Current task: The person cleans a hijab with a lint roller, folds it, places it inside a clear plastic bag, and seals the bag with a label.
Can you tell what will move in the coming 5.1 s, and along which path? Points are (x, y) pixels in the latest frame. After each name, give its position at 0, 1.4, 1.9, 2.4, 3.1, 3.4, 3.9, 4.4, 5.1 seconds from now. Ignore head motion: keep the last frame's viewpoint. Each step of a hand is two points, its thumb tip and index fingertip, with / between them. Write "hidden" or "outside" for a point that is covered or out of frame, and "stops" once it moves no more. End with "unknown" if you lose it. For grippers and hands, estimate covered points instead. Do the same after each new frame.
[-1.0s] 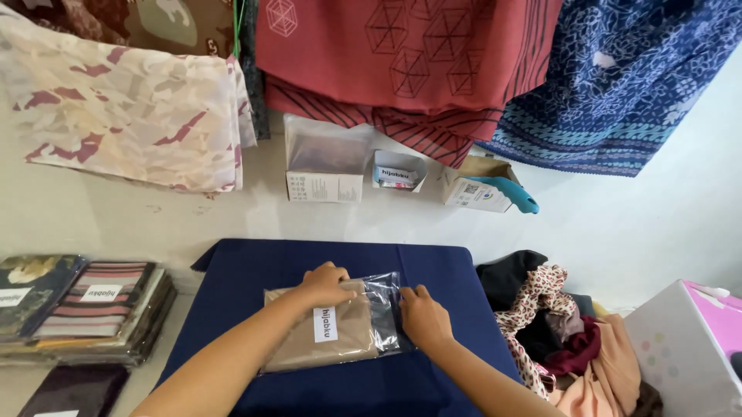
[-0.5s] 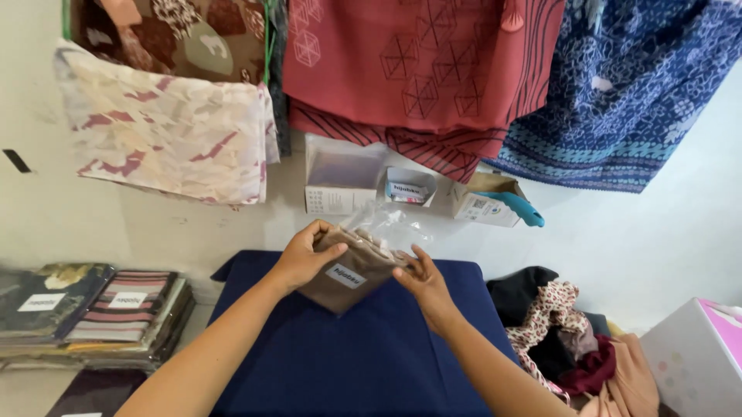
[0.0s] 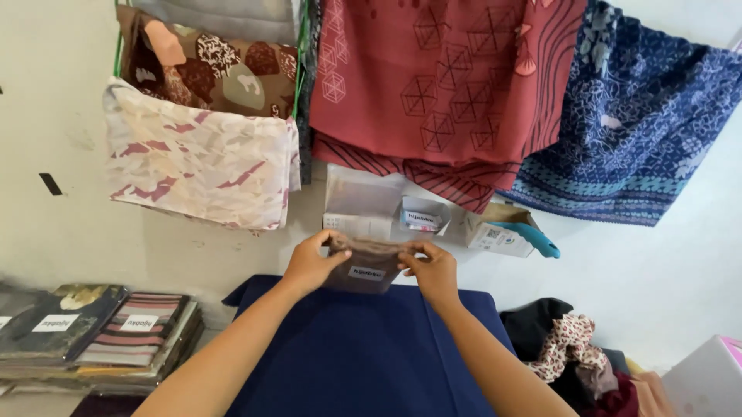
beige hijab in clear plastic bag: (364, 269) (361, 319) (360, 323) stops
left hand: (350, 255)/(344, 244) (328, 353)/(326, 358) (325, 359)/(325, 359) (319, 352)/(320, 357) (373, 312)/(368, 288) (373, 322)/(357, 293) stops
right hand: (402, 259)/(403, 246) (401, 355)/(403, 357) (404, 347)/(404, 337) (344, 321)/(357, 288) (349, 330)/(355, 298) (352, 328)/(356, 297) stops

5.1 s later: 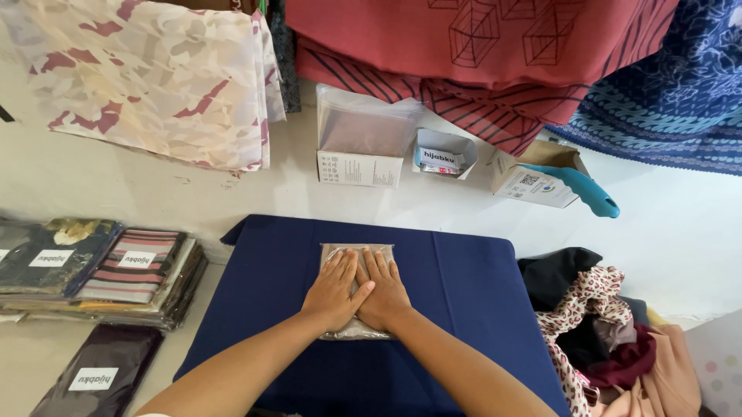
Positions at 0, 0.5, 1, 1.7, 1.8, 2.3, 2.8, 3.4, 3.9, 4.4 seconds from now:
beige hijab in clear plastic bag: (356, 291) (359, 291) (358, 296) (368, 301) (372, 305) (369, 325) (368, 324) (368, 318) (371, 327) (364, 341)
left hand: (372, 283)/(353, 254) (355, 291)/(359, 266) (347, 341)/(347, 326) (342, 259)/(331, 249) (342, 258)/(335, 253) (345, 292)/(328, 262) (364, 306)/(359, 274) (364, 302)/(359, 272) (362, 294)/(361, 275) (358, 297)/(342, 283)

